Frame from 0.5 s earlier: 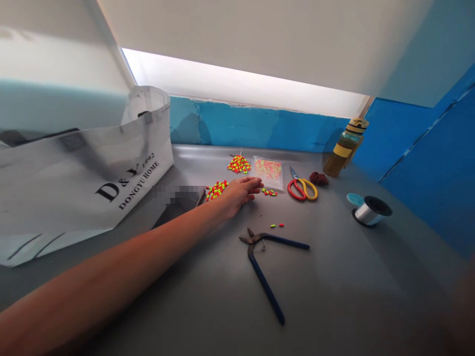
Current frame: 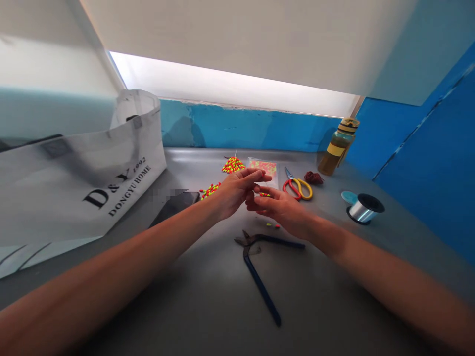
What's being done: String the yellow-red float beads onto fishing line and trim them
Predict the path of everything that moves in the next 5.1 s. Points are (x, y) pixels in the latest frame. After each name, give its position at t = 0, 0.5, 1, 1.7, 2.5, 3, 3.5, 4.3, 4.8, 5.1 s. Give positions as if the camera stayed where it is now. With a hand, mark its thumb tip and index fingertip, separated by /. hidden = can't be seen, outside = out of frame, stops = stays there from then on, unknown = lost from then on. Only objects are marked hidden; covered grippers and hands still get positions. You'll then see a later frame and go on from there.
blue-handled pliers: (257, 248) (253, 249) (258, 226) stops
left hand: (265, 174)/(265, 178) (266, 179)/(264, 183) (267, 184)/(263, 187) (272, 199)/(268, 195) (265, 209)/(270, 200) (267, 196)/(269, 198) (268, 195)/(268, 201) (267, 213)/(265, 211) stops
right hand: (252, 203)/(246, 195) (262, 241)/(267, 238) (266, 218)/(272, 217) (270, 192)/(267, 191) (267, 201)/(266, 202) (263, 203)/(263, 203) (262, 210)/(260, 210) (259, 212)/(261, 213) (259, 212)/(262, 215) (260, 213)/(263, 216)

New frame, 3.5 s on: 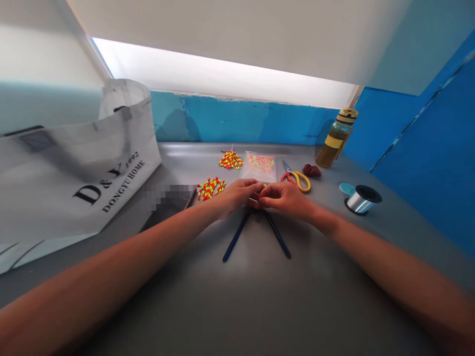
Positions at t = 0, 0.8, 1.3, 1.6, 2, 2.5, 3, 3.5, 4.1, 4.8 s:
left hand: (266, 188)/(267, 194) (266, 206)/(263, 204) (266, 207)/(262, 207) (267, 208)/(263, 208) (266, 208)/(261, 208) (263, 208)/(256, 209) (261, 212)/(254, 211) (262, 213)/(257, 214) (265, 207)/(261, 208) (263, 185)/(260, 183)
right hand: (260, 203)/(259, 203) (257, 205)/(259, 206) (258, 205)/(261, 208) (259, 206)/(261, 209) (259, 207)/(262, 209) (258, 205)/(261, 207) (257, 210)/(260, 213) (257, 210)/(259, 213) (260, 203)/(262, 205) (270, 197)/(277, 204)

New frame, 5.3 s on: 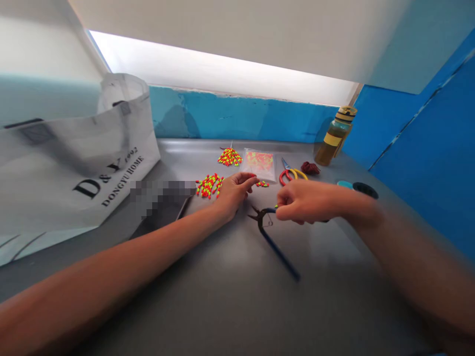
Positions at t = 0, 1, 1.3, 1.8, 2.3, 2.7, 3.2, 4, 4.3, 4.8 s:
blue-handled pliers: (268, 223) (275, 181) (276, 175) (270, 181) (270, 182) (269, 182) (270, 181) (280, 184) stops
left hand: (260, 179)/(257, 180) (260, 179)/(259, 182) (260, 179)/(260, 181) (259, 180)/(260, 184) (258, 177)/(260, 185) (258, 179)/(260, 187) (259, 184)/(261, 192) (270, 196)/(273, 189) (271, 201)/(268, 200) (273, 207)/(266, 201)
right hand: (275, 219)/(290, 222) (272, 190)/(270, 187) (270, 181)/(271, 177) (262, 186)/(268, 189) (262, 186)/(270, 194) (263, 185)/(270, 195) (263, 182)/(272, 193) (270, 174)/(277, 187) stops

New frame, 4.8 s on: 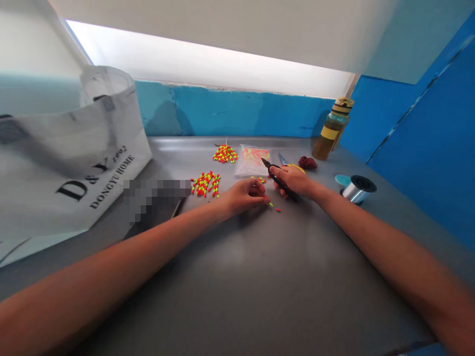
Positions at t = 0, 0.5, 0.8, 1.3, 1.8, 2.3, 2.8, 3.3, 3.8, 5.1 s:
left hand: (272, 203)/(264, 197) (272, 205)/(267, 204) (271, 205)/(266, 205) (272, 207)/(267, 206) (274, 210)/(267, 207) (277, 210)/(269, 205) (275, 202)/(274, 209) (275, 198)/(273, 212) (259, 192)/(259, 180) (260, 194)/(261, 193)

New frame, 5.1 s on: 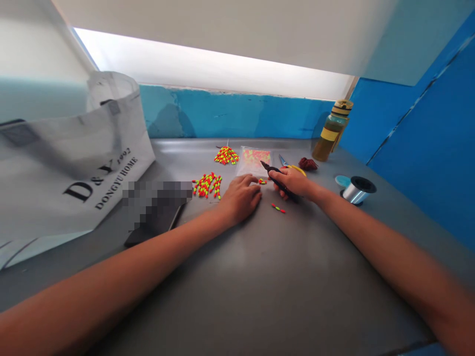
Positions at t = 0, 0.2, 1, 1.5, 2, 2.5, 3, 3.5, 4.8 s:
left hand: (261, 195)/(262, 194) (260, 193)/(263, 195) (264, 196)/(268, 185) (254, 190)/(263, 182) (253, 192)/(266, 193) (253, 193)/(264, 191) (254, 194)/(269, 189) (254, 183)/(262, 180) (246, 173)/(247, 171)
right hand: (269, 175)/(275, 185) (269, 175)/(275, 185) (268, 175)/(274, 183) (268, 175)/(275, 183) (269, 175)/(274, 184) (270, 175)/(275, 184) (269, 175)/(274, 184) (269, 174)/(275, 183) (264, 187)/(270, 192)

